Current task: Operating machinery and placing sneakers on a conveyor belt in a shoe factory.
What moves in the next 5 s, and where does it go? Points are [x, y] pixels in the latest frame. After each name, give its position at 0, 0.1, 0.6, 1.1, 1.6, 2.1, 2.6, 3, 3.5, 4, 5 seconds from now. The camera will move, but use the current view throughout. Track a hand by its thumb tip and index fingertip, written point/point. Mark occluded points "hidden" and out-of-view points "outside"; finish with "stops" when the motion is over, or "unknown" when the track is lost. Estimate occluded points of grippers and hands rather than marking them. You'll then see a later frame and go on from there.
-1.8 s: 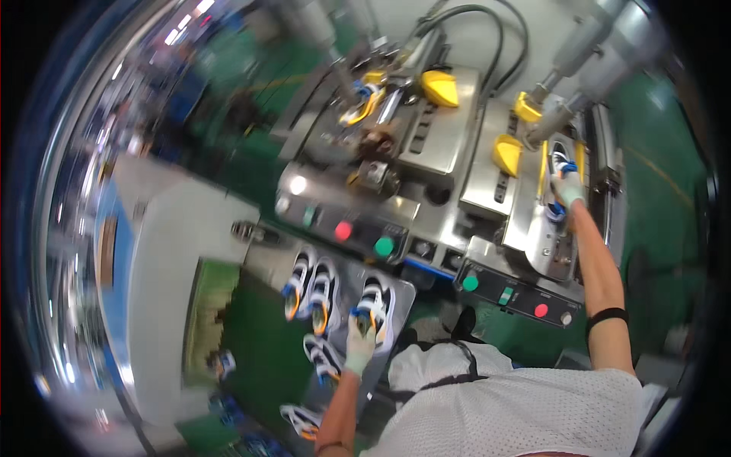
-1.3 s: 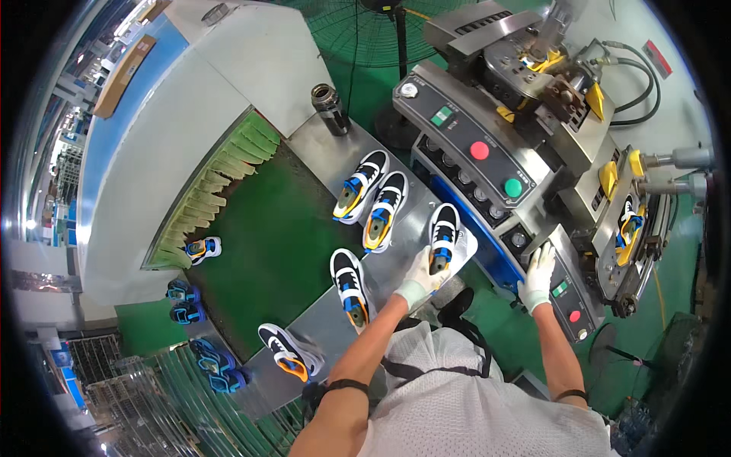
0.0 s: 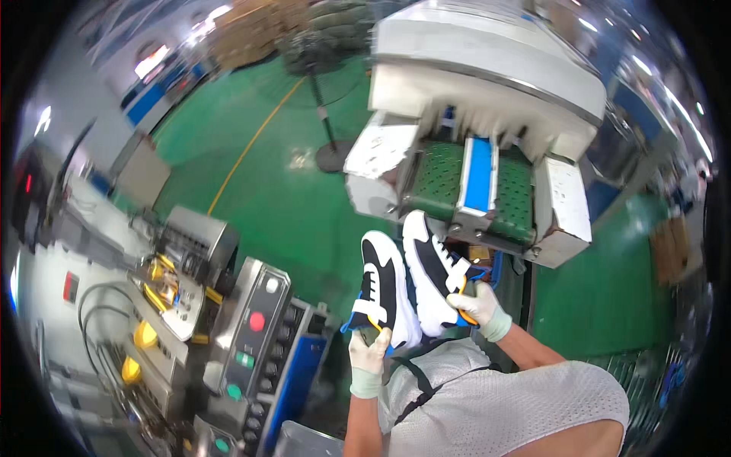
black and white sneaker: [439, 274] [483, 231] [507, 166] [449, 158] hidden hidden hidden hidden hidden hidden hidden
black and white sneaker: [383, 291] [409, 242] [438, 136] hidden hidden hidden hidden hidden hidden hidden hidden
black and white sneaker: [134, 408] [134, 408] [134, 408] [134, 408] [134, 408] [134, 408] [134, 408] [134, 408] [134, 408] [154, 401] outside
black and white sneaker: outside outside outside outside outside outside outside [221, 437] [176, 389] [193, 378] [161, 398]
left hand: [387, 332]/[374, 325] [411, 290]/[395, 278] [444, 157]/[422, 138] outside outside outside outside outside [160, 424]/[154, 429] [167, 402]/[156, 409] outside
right hand: [450, 301]/[451, 290] [488, 265]/[491, 249] [506, 162]/[524, 151] [373, 333]/[359, 320] [364, 343]/[366, 339] outside/[305, 453] outside [240, 426]/[237, 420] [200, 386]/[200, 381] [218, 386]/[216, 363] [161, 395]/[159, 388]

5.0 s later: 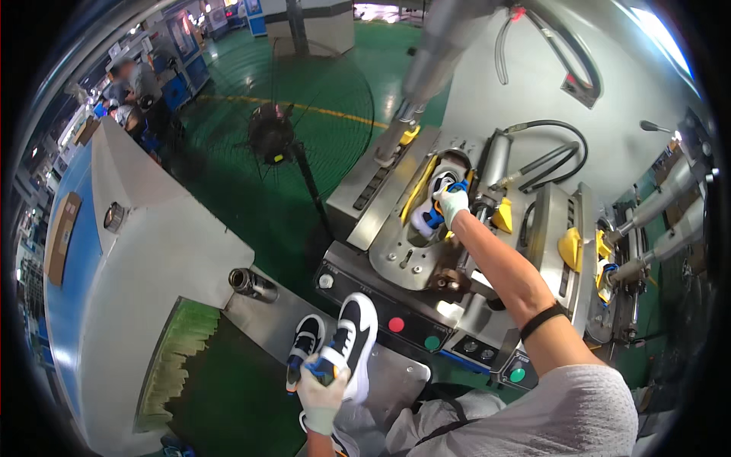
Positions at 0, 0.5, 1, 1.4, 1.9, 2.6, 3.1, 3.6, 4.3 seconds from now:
black and white sneaker: [605, 280] [605, 280] [605, 280] [605, 280] [605, 280] [605, 280] [605, 280] [573, 277] [437, 416]
black and white sneaker: [347, 346] [346, 363] [340, 374] stops
black and white sneaker: [440, 202] [455, 185] [433, 185] stops
black and white sneaker: hidden hidden hidden [164, 403] [175, 404] outside [585, 426] [602, 411] [560, 269]
left hand: [347, 369]/[325, 355] [350, 385]/[334, 375] [308, 391]/[298, 382] [171, 396]/[162, 397] [175, 399]/[174, 399] [331, 440]/[330, 436] [571, 335]/[570, 309] [562, 278]/[558, 266] [400, 433]/[386, 416]
right hand: [437, 195]/[443, 191] [426, 187]/[432, 189] [435, 325]/[437, 297] [435, 370]/[436, 342] [442, 409]/[451, 389] [339, 452]/[338, 434] [551, 437]/[553, 430] [563, 438]/[569, 426] [558, 269]/[559, 268]

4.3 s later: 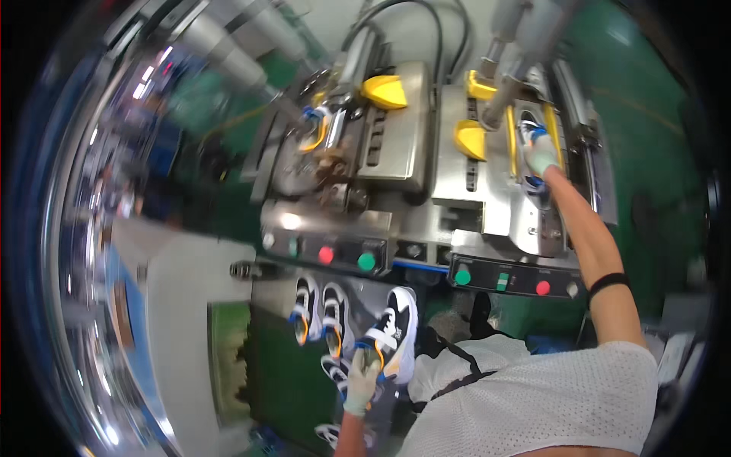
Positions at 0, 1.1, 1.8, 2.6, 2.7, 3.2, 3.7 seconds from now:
black and white sneaker: [393, 334] [402, 300] [526, 405] [612, 456] hidden hidden hidden
black and white sneaker: [335, 320] [345, 307] [499, 379] [654, 407] [651, 397] hidden hidden
black and white sneaker: [532, 146] [553, 133] stops
left hand: [380, 357]/[369, 342] [360, 320]/[342, 310] [477, 397]/[481, 382] [638, 410]/[655, 387] [616, 408]/[634, 385] [279, 363]/[271, 360] [238, 363]/[232, 363]
right hand: [536, 147]/[539, 146] [397, 314]/[406, 299] [521, 417]/[529, 410] unknown

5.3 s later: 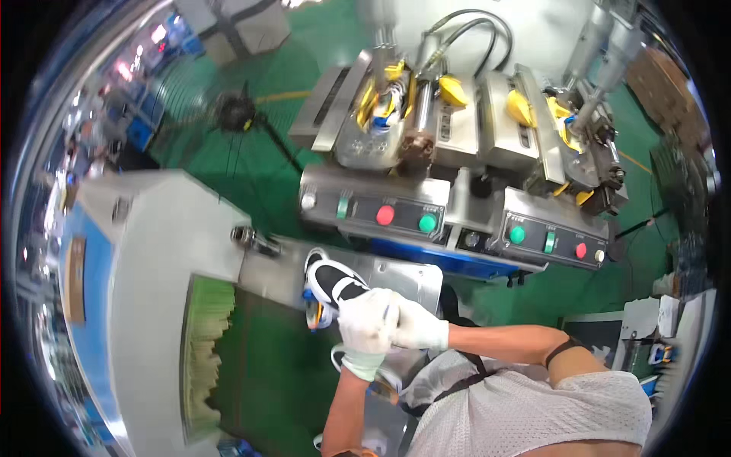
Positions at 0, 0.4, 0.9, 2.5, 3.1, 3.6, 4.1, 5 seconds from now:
black and white sneaker: [316, 288] [316, 288] [316, 288] [315, 281] [323, 285] [475, 309] [636, 361] hidden
black and white sneaker: [385, 110] [385, 110] [389, 110] [349, 279] [353, 276] [515, 323] [627, 417] hidden
black and white sneaker: [346, 291] [514, 219] [525, 210] [391, 104] stops
left hand: [391, 305]/[387, 294] [396, 120]/[378, 105] [389, 109]/[369, 98] [329, 297]/[302, 291] [334, 303]/[316, 293] [469, 337]/[463, 328] [623, 374]/[632, 357] [341, 409]/[335, 405]
right hand: [378, 331]/[376, 302] [537, 245]/[535, 230] [545, 235]/[533, 216] [426, 219]/[414, 189] [354, 287]/[366, 277] [513, 335]/[517, 333] [617, 424]/[618, 425] [555, 335]/[557, 310]

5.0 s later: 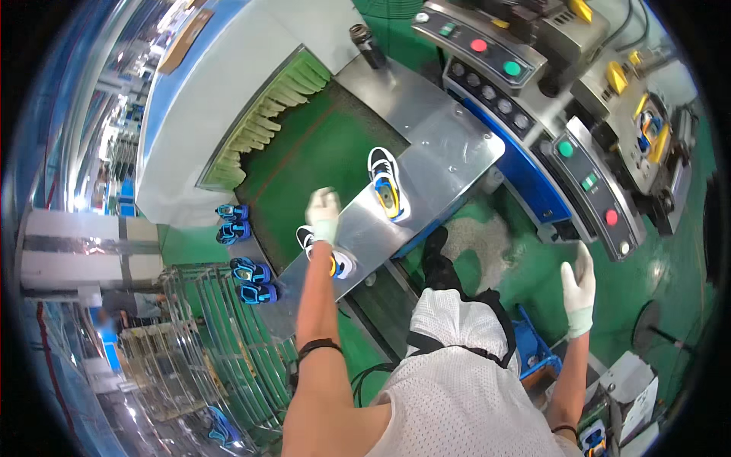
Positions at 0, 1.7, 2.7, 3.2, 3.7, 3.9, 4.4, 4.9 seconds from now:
black and white sneaker: [649, 126] [649, 126] [649, 126] [649, 126] [649, 126] [649, 124] [649, 121] [468, 153]
black and white sneaker: hidden [255, 150] [270, 148] [403, 51] [673, 226] [666, 253] hidden [657, 111]
left hand: [341, 197]/[340, 190] [256, 161]/[259, 161] [273, 163]/[272, 165] [421, 112]/[425, 107] [649, 132]/[644, 111] [653, 136]/[642, 105] [638, 112]/[637, 105] [465, 168]/[454, 160]
right hand: [568, 269]/[583, 247] [333, 153]/[336, 133] [442, 186]/[451, 171] [428, 130]/[434, 114] [614, 264]/[615, 260] [615, 289]/[621, 285] [668, 234]/[667, 234] [648, 135]/[649, 147]

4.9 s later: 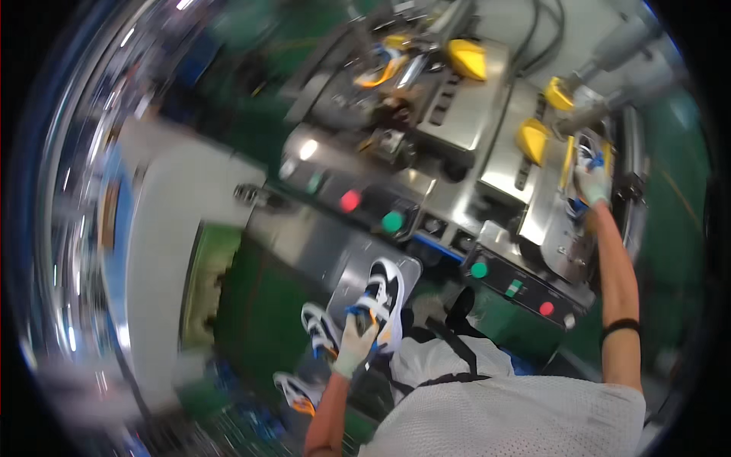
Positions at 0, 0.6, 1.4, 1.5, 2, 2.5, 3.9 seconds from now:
black and white sneaker: [378, 305] [367, 291] [365, 297] [365, 297] [365, 297] [365, 297] outside
black and white sneaker: [586, 169] [490, 281] [490, 281] hidden hidden hidden hidden
black and white sneaker: [299, 393] [299, 393] [297, 396] [299, 396] [317, 400] [295, 374] outside
left hand: [377, 327]/[367, 317] [385, 316]/[364, 302] [295, 404]/[289, 399] [291, 400]/[283, 394] [293, 386]/[300, 387] [272, 372]/[274, 373] outside
right hand: [580, 165]/[583, 175] [484, 249]/[501, 223] [356, 361]/[352, 332] [331, 400]/[323, 368] [318, 416]/[326, 386] [306, 381]/[314, 354] outside

